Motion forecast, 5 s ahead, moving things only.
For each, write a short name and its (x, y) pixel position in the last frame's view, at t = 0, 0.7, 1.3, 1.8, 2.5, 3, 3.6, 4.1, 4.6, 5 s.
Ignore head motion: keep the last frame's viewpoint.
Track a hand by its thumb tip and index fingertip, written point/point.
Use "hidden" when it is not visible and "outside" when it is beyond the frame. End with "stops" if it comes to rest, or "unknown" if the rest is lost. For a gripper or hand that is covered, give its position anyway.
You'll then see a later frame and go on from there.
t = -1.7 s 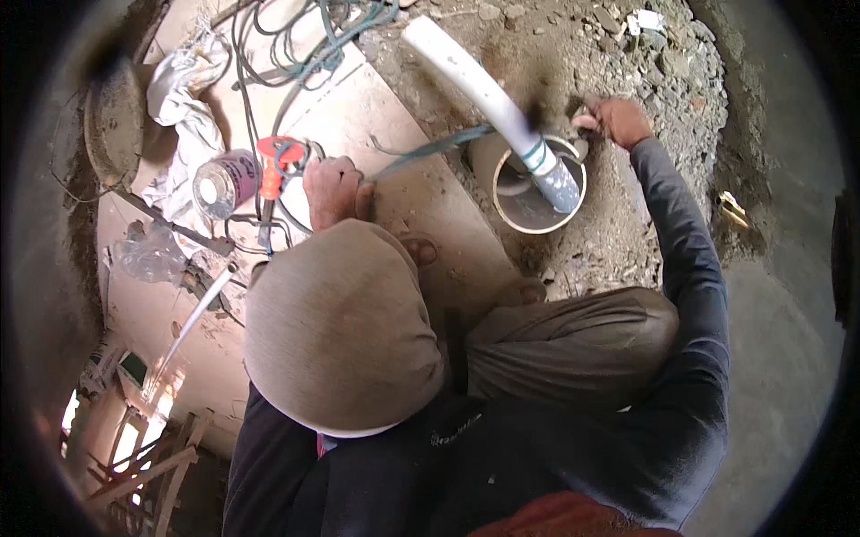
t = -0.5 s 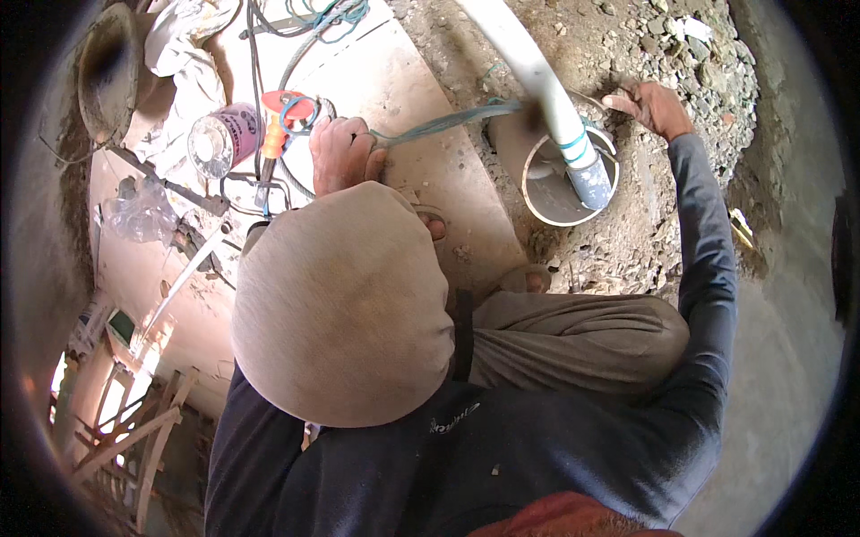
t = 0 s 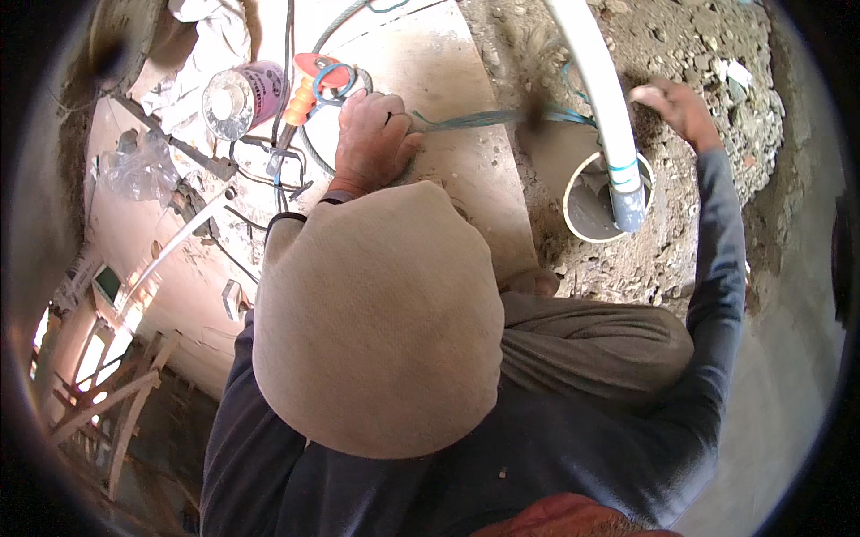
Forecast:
metal trowel with wooden handle: (632, 97) (645, 66) (626, 90) (660, 60) (659, 54) (619, 2) outside outside (530, 7) (543, 13)
right hand: (649, 95)/(658, 81) (667, 94)/(675, 76) (641, 103)/(637, 90) (673, 100)/(669, 83) (692, 109)/(691, 83) unknown

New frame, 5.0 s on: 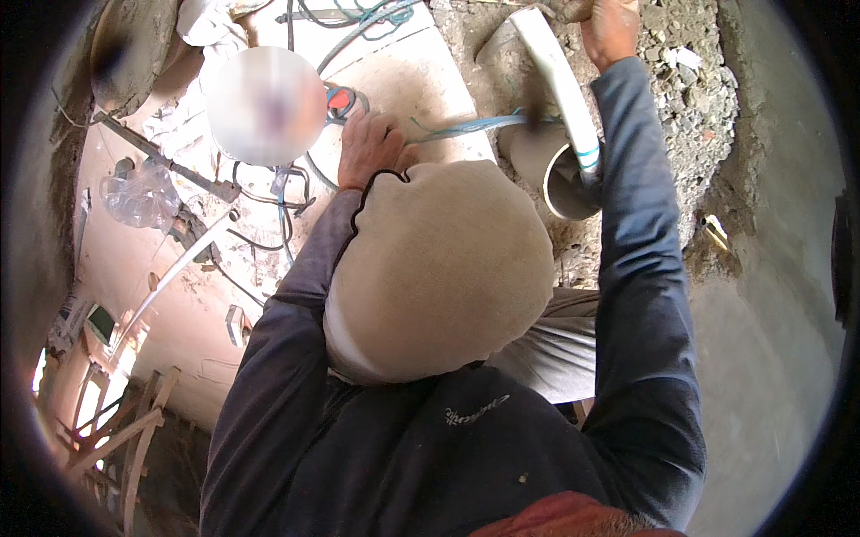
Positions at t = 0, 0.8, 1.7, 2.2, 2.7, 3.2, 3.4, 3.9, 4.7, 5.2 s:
metal trowel with wooden handle: (507, 32) (512, 68) (513, 56) (499, 27) (515, 73) (500, 35) (491, 49) (516, 67) (489, 36) (499, 53)
right hand: outside outside outside outside outside outside outside outside (524, 3)/(522, 7) (535, 10)/(533, 10)

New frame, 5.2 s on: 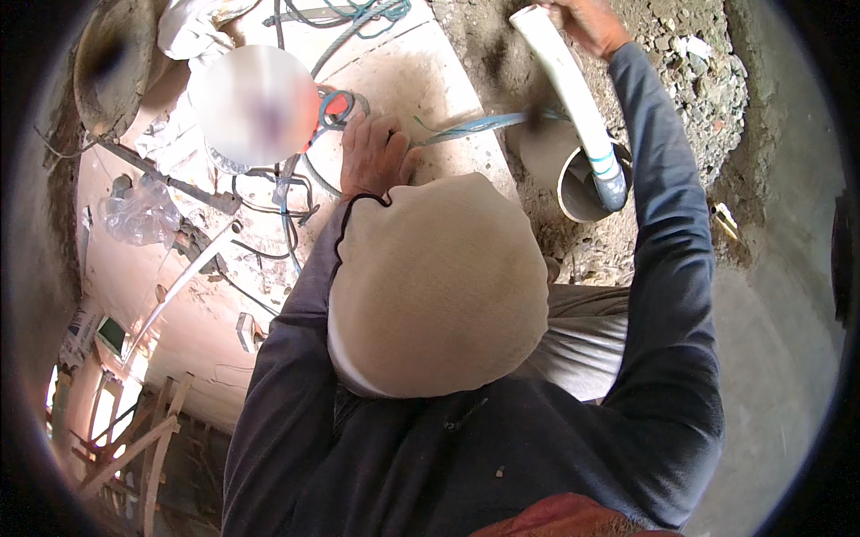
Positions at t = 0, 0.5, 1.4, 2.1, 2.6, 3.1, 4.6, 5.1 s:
metal trowel with wooden handle: (505, 44) (518, 69) hidden (529, 75) (511, 50) hidden (497, 67) (506, 69)

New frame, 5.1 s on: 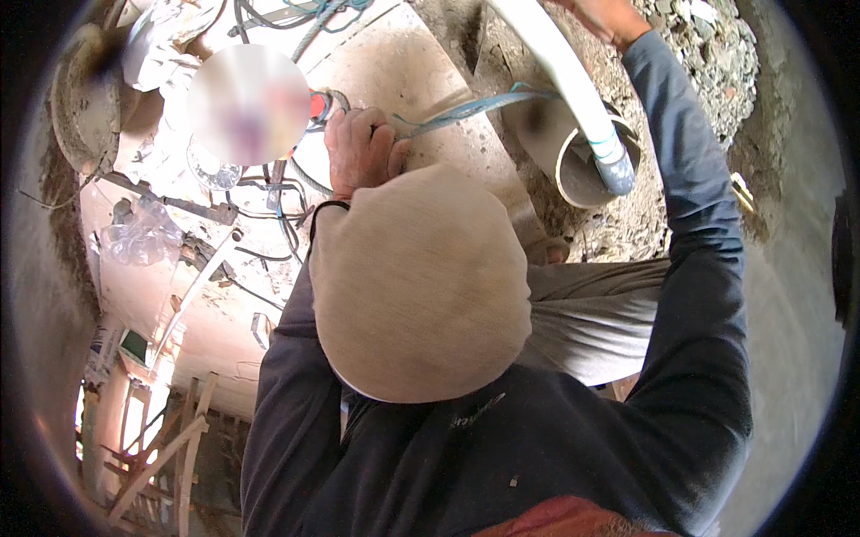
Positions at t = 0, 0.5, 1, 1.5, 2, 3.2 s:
metal trowel with wooden handle: (492, 43) (516, 48) (501, 35) (502, 28) (521, 24) outside
right hand: outside outside outside outside outside (638, 50)/(646, 44)

